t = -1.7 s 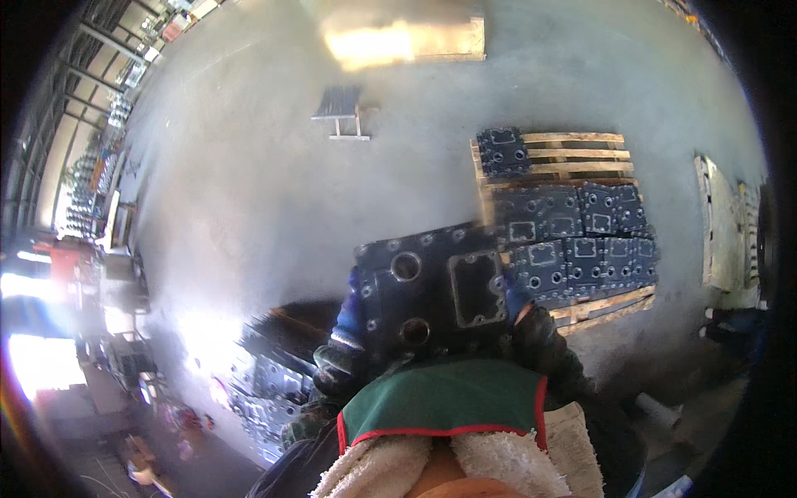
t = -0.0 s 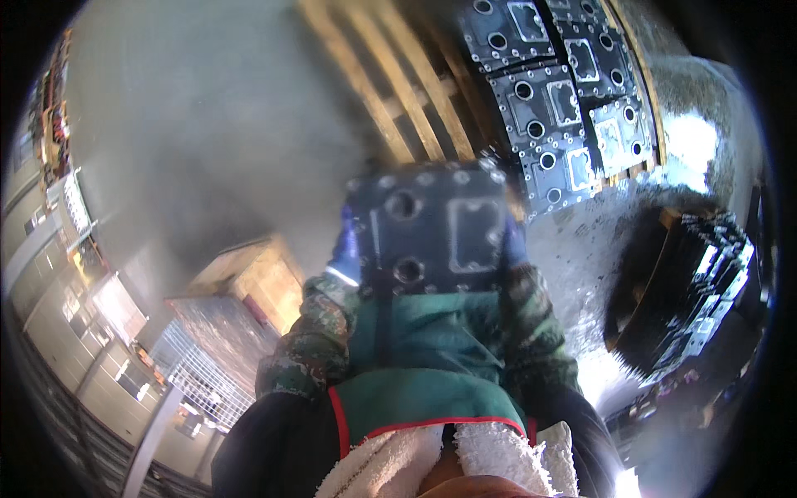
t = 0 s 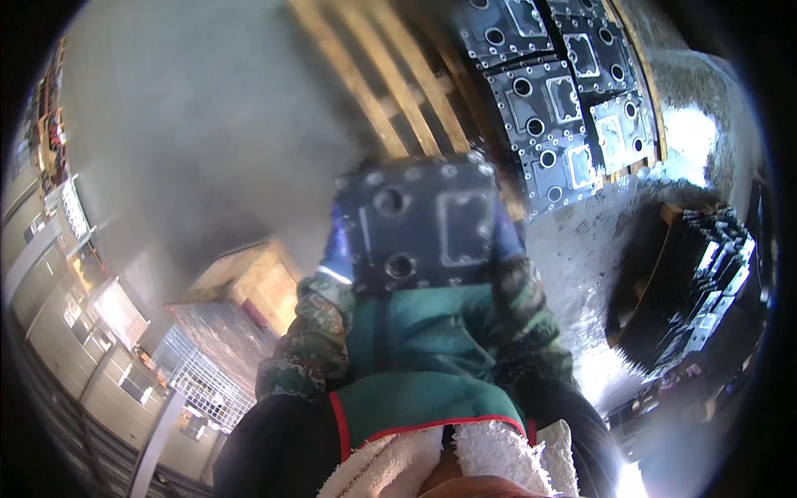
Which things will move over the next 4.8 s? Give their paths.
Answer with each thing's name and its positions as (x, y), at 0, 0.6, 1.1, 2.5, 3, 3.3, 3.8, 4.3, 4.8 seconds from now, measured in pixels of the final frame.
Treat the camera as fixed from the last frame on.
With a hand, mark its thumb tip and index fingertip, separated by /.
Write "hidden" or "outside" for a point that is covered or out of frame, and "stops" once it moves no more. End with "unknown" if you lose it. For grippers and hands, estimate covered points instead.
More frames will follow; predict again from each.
black metal cover plate: (417, 224) (423, 144) (442, 117) hidden hidden hidden hidden hidden hidden
left hand: (365, 210)/(375, 193) (367, 129)/(387, 126) (395, 166)/(401, 181) (611, 182)/(612, 182) (717, 142)/(715, 141) (708, 123)/(704, 119) (737, 125)/(730, 117) unknown
right hand: (490, 206)/(481, 195) (477, 122)/(473, 118) (501, 277)/(496, 276) (729, 330)/(733, 310) unknown

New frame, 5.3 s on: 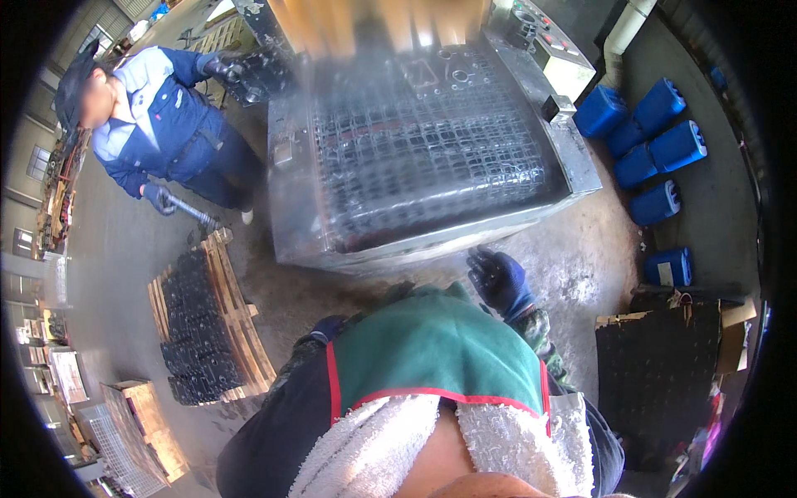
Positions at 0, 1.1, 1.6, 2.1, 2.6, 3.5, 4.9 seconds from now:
black metal cover plate: (442, 72) (442, 72) (438, 79) (426, 74) (295, 212) (311, 202) (310, 192)
black metal cover plate: hidden hidden (347, 77) (347, 77) (347, 77) (347, 77) (268, 139)
left hand: (346, 323)/(351, 318) (367, 333)/(367, 330) (413, 375)/(410, 371) (343, 332)/(338, 324) (248, 216)/(258, 208) (265, 218)/(270, 216) (273, 201)/(278, 200)
right hand: (497, 257)/(479, 247) (477, 84)/(473, 69) (450, 95)/(454, 87) (436, 48)/(431, 53) (319, 194)/(312, 188) (330, 111)/(333, 74) (269, 146)/(263, 138)

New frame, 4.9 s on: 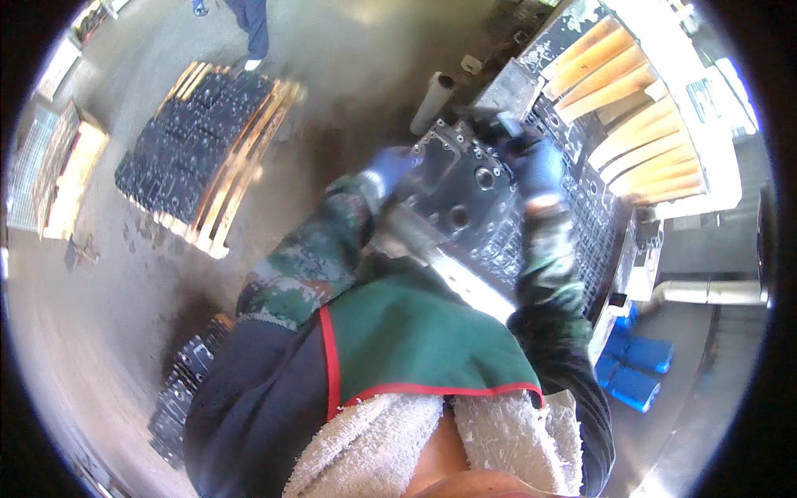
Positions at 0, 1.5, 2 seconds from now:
black metal cover plate: (498, 131) (421, 181) (430, 186)
black metal cover plate: hidden (599, 195) (580, 170)
left hand: (424, 158)/(422, 158) (374, 152)/(369, 151) (385, 156)/(378, 153)
right hand: (502, 142)/(501, 128) (583, 209)/(600, 193) (584, 178)/(581, 173)

